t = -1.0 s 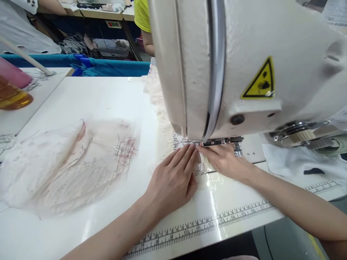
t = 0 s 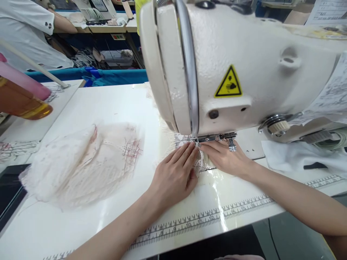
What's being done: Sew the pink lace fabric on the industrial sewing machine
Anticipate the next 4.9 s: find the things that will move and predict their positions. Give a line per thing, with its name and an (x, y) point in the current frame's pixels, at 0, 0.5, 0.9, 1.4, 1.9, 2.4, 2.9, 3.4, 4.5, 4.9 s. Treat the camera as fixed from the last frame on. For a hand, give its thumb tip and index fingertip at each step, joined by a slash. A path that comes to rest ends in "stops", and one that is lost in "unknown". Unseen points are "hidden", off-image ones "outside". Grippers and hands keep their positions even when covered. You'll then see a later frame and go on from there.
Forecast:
pink lace fabric piece: (184, 144) (182, 159) (184, 160) (187, 156) (187, 150) (186, 149) (185, 148) (184, 145) stops
left hand: (194, 168)/(200, 148) (181, 200)/(184, 198) (188, 187)/(183, 176) (188, 168)/(191, 176) (192, 174)/(199, 164) (194, 172)/(199, 162) (193, 168)/(200, 159) (186, 165)/(193, 161) (192, 164)/(197, 150) (194, 164)/(199, 150)
right hand: (212, 150)/(202, 147) (216, 159)/(205, 163) (207, 164)/(205, 164) (205, 167)/(201, 168) (206, 165)/(200, 168) (206, 162)/(202, 164) (208, 158)/(202, 159) (203, 160)/(196, 164) (206, 154)/(199, 156) (209, 150)/(204, 152)

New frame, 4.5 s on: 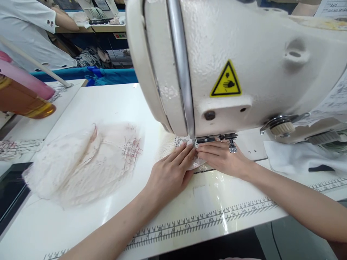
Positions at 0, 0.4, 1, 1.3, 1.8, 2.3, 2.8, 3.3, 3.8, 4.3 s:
left hand: (192, 165)/(197, 150) (194, 165)/(199, 150) (191, 162)/(199, 154) (188, 160)/(194, 157) (181, 159)/(192, 148) (180, 159)/(194, 149) (185, 161)/(193, 147) (188, 163)/(194, 146) (190, 164)/(202, 151) (183, 161)/(195, 150)
right hand: (206, 155)/(199, 157) (209, 151)/(204, 152) (210, 148)/(202, 150) (206, 154)/(195, 157) (198, 159)/(195, 154) (201, 158)/(192, 163) (202, 157)/(195, 161) (207, 152)/(200, 154) (207, 151)/(197, 150) (204, 154)/(193, 156)

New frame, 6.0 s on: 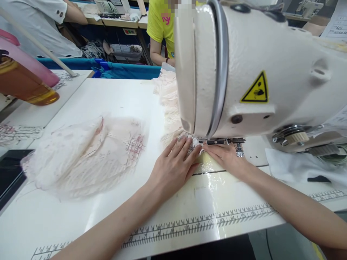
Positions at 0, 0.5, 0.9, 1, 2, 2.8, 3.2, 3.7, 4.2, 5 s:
pink lace fabric piece: (68, 152) (68, 152) (68, 152) (68, 152) (68, 152) (91, 156) outside hidden (217, 206) (213, 189)
left hand: (199, 163)/(200, 146) (200, 162)/(202, 148) (198, 164)/(204, 153) (199, 163)/(201, 150) (198, 162)/(198, 143) (98, 147)/(93, 145) outside unknown
right hand: (209, 145)/(203, 151) (209, 144)/(202, 148) (207, 154)/(204, 148) (205, 156)/(202, 150) (209, 147)/(206, 148) (213, 151)/(211, 154) (215, 152)/(212, 155) (213, 149)/(209, 151) (211, 165)/(215, 165) (211, 160)/(211, 162)

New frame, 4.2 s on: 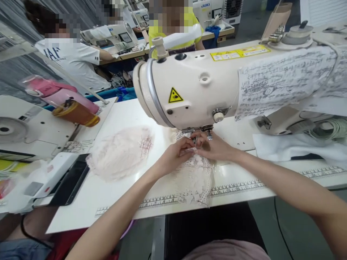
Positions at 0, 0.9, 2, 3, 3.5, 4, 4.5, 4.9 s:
pink lace fabric piece: (194, 177) (194, 167) (188, 151) (180, 147) (182, 147) stops
left hand: (195, 152)/(194, 148) (194, 156)/(195, 146) (190, 151)/(194, 139) (170, 160)/(175, 155) (179, 150)/(187, 153) (183, 156)/(192, 143) (181, 155)/(192, 143) (187, 156)/(193, 142)

